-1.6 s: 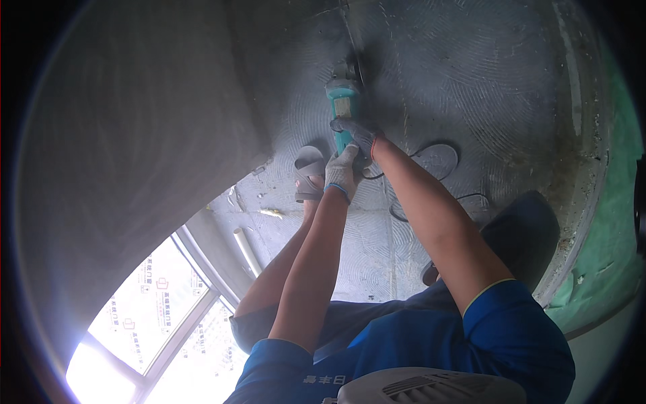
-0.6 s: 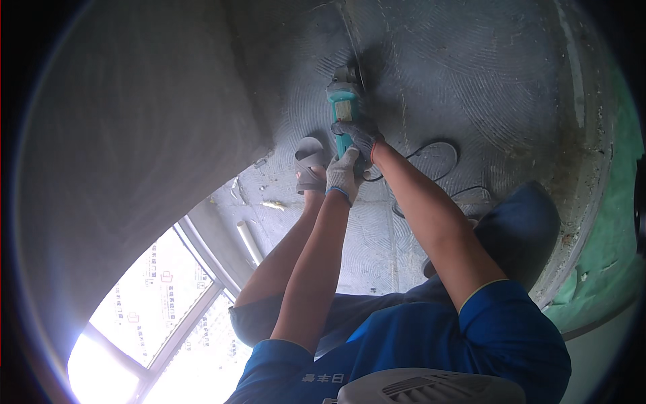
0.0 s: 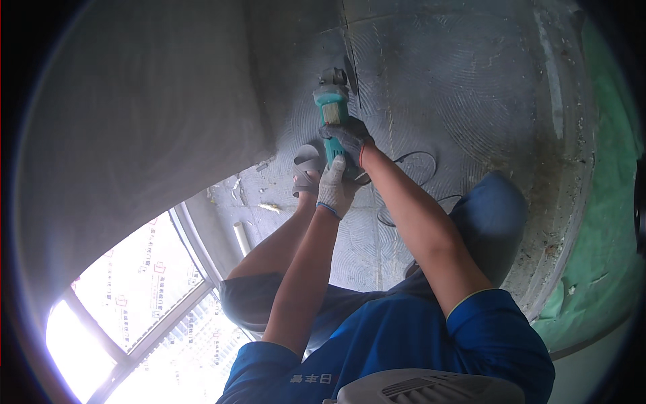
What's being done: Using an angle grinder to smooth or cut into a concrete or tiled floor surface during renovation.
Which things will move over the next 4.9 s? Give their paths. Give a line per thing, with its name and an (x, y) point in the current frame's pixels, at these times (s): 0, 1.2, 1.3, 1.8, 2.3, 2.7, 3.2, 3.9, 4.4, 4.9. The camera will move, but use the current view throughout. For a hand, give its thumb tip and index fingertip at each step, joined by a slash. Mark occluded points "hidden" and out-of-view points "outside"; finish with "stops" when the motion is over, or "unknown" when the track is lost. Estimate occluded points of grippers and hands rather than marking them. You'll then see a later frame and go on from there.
teal corded angle grinder: (332, 115) (429, 25) (404, 32) (356, 26) (348, 15) (351, 15) (353, 16) (352, 20) (352, 24) (353, 30)
left hand: (345, 156)/(353, 153) (423, 113)/(426, 107) (390, 82)/(400, 86) (359, 42)/(372, 45) (355, 29)/(364, 34) (357, 29)/(366, 37) (358, 32)/(366, 39) (359, 38)/(365, 46) (360, 44)/(367, 51) (361, 50)/(370, 56)
right hand: (324, 131)/(331, 129) (412, 28)/(415, 31) (394, 35)/(398, 39) (345, 28)/(349, 34) (337, 17)/(339, 15) (339, 21)/(341, 12) (340, 22)/(342, 16) (340, 24)/(343, 31) (341, 29)/(344, 34) (339, 33)/(341, 37)

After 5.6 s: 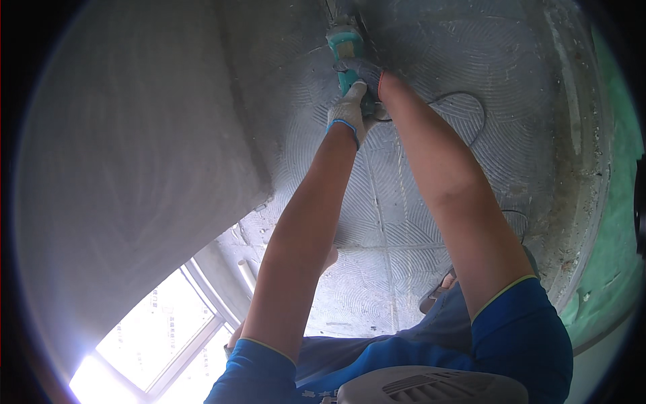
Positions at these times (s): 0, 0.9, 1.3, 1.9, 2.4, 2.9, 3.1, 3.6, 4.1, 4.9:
teal corded angle grinder: (347, 56) (350, 69) (352, 76) (355, 90) (360, 100) (361, 112) (361, 118) (362, 125) (366, 135) (369, 150)
left hand: (358, 83)/(369, 88) (363, 97)/(373, 102) (366, 106)/(375, 111) (369, 122)/(376, 125) (374, 132)/(380, 134) (373, 145)/(381, 148) (374, 150)/(381, 153) (375, 157)/(381, 160) (376, 168)/(383, 170) (379, 185)/(385, 187)
right hand: (332, 65)/(336, 70) (339, 78)/(340, 83) (340, 86)/(341, 91) (343, 102)/(344, 105) (349, 111)/(353, 112) (350, 127)/(357, 124) (352, 133)/(359, 129) (353, 141)/(361, 136) (356, 152)/(362, 148) (360, 166)/(361, 165)

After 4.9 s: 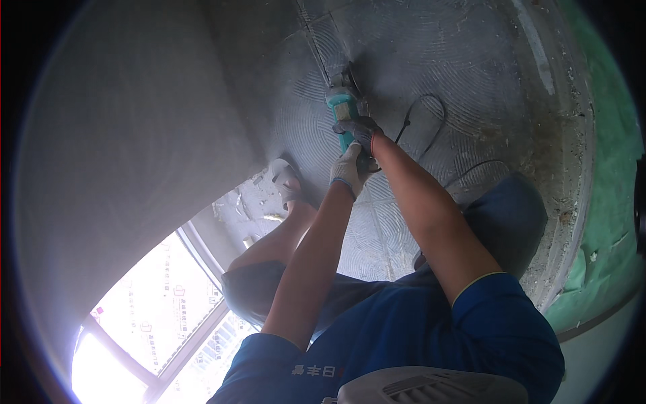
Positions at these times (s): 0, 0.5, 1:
teal corded angle grinder: (343, 113) (345, 117) (346, 16)
left hand: (355, 142)/(363, 145) (358, 147)/(366, 147) (438, 119)/(434, 96)
right hand: (336, 128)/(339, 129) (337, 130)/(341, 131) (334, 35)/(340, 37)

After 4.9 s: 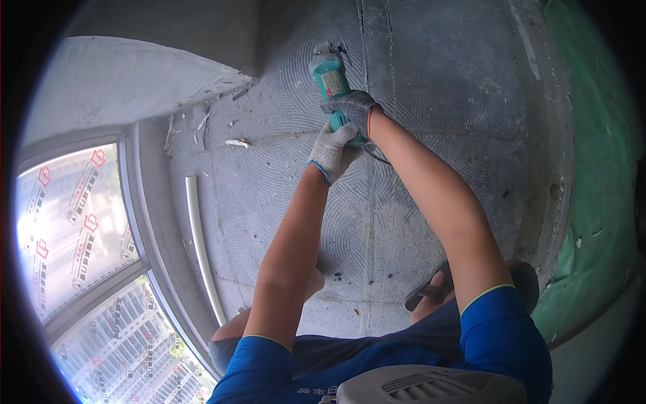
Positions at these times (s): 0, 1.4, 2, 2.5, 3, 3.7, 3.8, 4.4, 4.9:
teal corded angle grinder: (334, 88) (340, 44) (342, 52) (341, 56) (341, 61) (339, 71) (341, 73) (338, 80) (336, 83)
left hand: (355, 127)/(356, 116) (346, 68)/(354, 68) (343, 77)/(350, 78) (342, 79)/(349, 81) (342, 88)/(347, 90) (338, 100)/(345, 101) (339, 101)/(346, 102) (335, 108)/(341, 111) (332, 112)/(338, 116)
right hand: (322, 108)/(329, 109) (325, 56)/(334, 56) (326, 65)/(338, 61) (324, 62)/(341, 46) (322, 74)/(335, 73) (321, 85)/(334, 85) (322, 87)/(334, 87) (319, 93)/(331, 93) (318, 99)/(331, 100)

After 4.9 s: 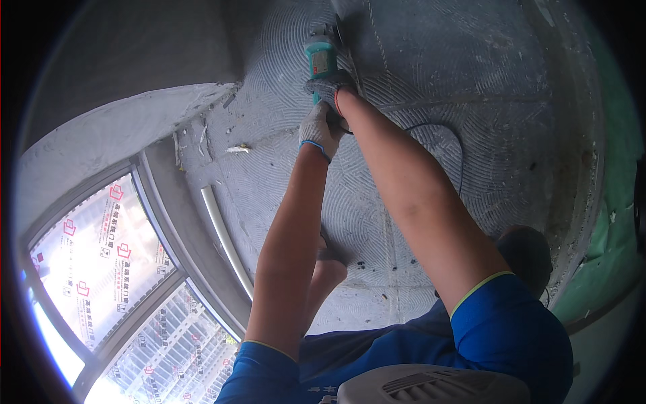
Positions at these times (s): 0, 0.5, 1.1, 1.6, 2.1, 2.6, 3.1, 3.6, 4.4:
teal corded angle grinder: (323, 66) (325, 71) (327, 80) (332, 87) (330, 97) (332, 100) (334, 104) (333, 108) (335, 115)
left hand: (324, 100)/(332, 102) (326, 105)/(334, 107) (329, 115)/(338, 117) (333, 127)/(339, 130) (333, 136)/(342, 135) (335, 139)/(344, 141) (340, 144)/(345, 146) (340, 147)/(346, 148) (343, 152)/(347, 153)
right hand: (308, 87)/(324, 84) (310, 91)/(326, 89) (312, 101)/(327, 98) (315, 109)/(331, 105) (315, 119)/(330, 114) (315, 123)/(332, 116) (319, 128)/(333, 122) (319, 132)/(333, 125) (321, 139)/(334, 131)

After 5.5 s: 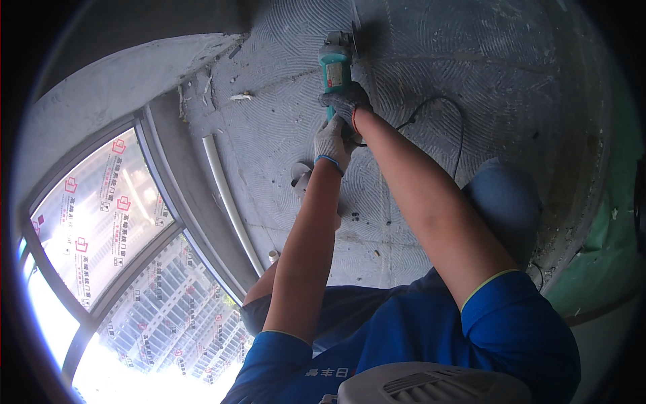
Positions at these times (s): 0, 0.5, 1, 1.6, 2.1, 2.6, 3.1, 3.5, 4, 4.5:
teal corded angle grinder: (336, 78) (333, 73) (335, 75) (339, 85) (340, 91) (344, 97) (346, 100) (348, 102) (348, 104) (348, 110)
left hand: (338, 114)/(346, 115) (332, 108)/(341, 108) (340, 108)/(349, 109) (345, 116)/(353, 118) (344, 123)/(354, 124) (343, 127)/(358, 127) (344, 131)/(358, 133) (344, 132)/(358, 136) (345, 134)/(359, 135) (345, 140)/(358, 143)
right hand: (321, 99)/(336, 93) (317, 94)/(331, 93) (322, 96)/(336, 92) (328, 104)/(337, 99) (329, 112)/(338, 107) (331, 117)/(343, 111) (333, 121)/(343, 113) (333, 122)/(341, 115) (334, 124)/(342, 117) (334, 132)/(343, 123)

